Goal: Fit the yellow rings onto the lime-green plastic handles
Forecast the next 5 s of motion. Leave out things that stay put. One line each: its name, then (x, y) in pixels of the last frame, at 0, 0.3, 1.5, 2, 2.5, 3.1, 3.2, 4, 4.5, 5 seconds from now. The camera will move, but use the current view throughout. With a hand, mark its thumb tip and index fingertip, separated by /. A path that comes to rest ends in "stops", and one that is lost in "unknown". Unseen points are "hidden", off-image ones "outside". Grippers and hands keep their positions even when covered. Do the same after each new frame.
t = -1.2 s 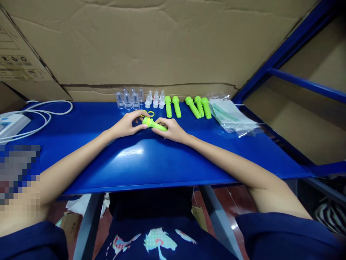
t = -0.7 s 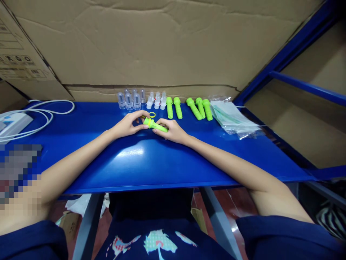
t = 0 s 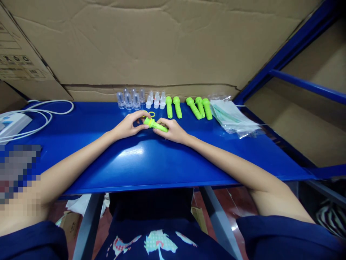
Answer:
left hand: (150, 127)/(151, 120) (149, 124)/(149, 120) (149, 128)/(145, 122) (150, 127)/(144, 123) (149, 125)/(145, 120) (147, 123)/(142, 121) (147, 123)/(142, 120) (147, 122)/(146, 122) stops

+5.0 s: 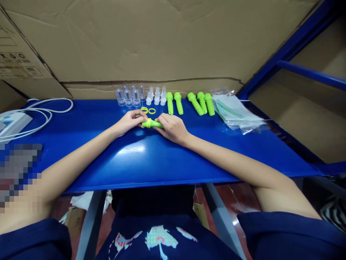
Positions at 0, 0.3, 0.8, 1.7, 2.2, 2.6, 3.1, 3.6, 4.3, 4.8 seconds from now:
yellow ring: (149, 123) (149, 123) (150, 123) (150, 121) (149, 117) (149, 117) (149, 119) (150, 119) (151, 118) (152, 116)
left hand: (149, 120)/(146, 120) (149, 120)/(147, 120) (150, 123)/(147, 118) (152, 129)/(151, 117) (152, 121)/(151, 113) (152, 125)/(147, 114) (151, 126)/(149, 116) (152, 124)/(152, 116) (153, 126)/(150, 115) (151, 121)/(153, 110)

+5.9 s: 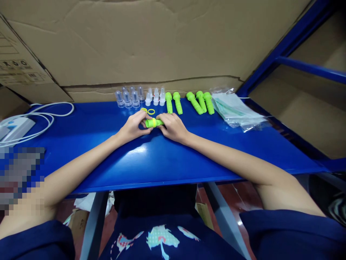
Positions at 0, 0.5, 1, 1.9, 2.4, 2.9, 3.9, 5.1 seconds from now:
lime-green plastic handle: (155, 123) (155, 123) (155, 122) (156, 120) (157, 122) (157, 122) (159, 119) (160, 115)
yellow ring: (154, 123) (154, 123) (152, 121) (152, 111) (154, 111) (154, 112) (156, 109) (156, 107)
left hand: (151, 128)/(150, 122) (153, 129)/(150, 122) (153, 127)/(151, 118) (147, 112)/(143, 108) (149, 118)/(151, 109) (149, 121)/(150, 110) (152, 125)/(155, 107) (152, 133)/(164, 122)
right hand: (158, 125)/(156, 122) (158, 125)/(156, 123) (155, 125)/(155, 122) (153, 125)/(153, 120) (150, 126)/(156, 123) (152, 126)/(156, 123) (152, 124)/(156, 118) (155, 121)/(156, 115)

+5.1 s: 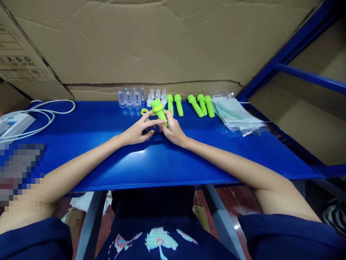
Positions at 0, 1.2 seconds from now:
left hand: (153, 133)/(166, 123) (154, 133)/(157, 112)

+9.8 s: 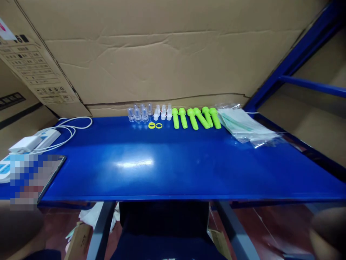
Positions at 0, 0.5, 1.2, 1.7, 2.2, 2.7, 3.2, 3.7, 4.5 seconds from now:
lime-green plastic handle: (201, 118) (201, 118) (200, 117) (203, 113) (193, 114) (169, 123) (168, 127) (172, 129) (171, 132)

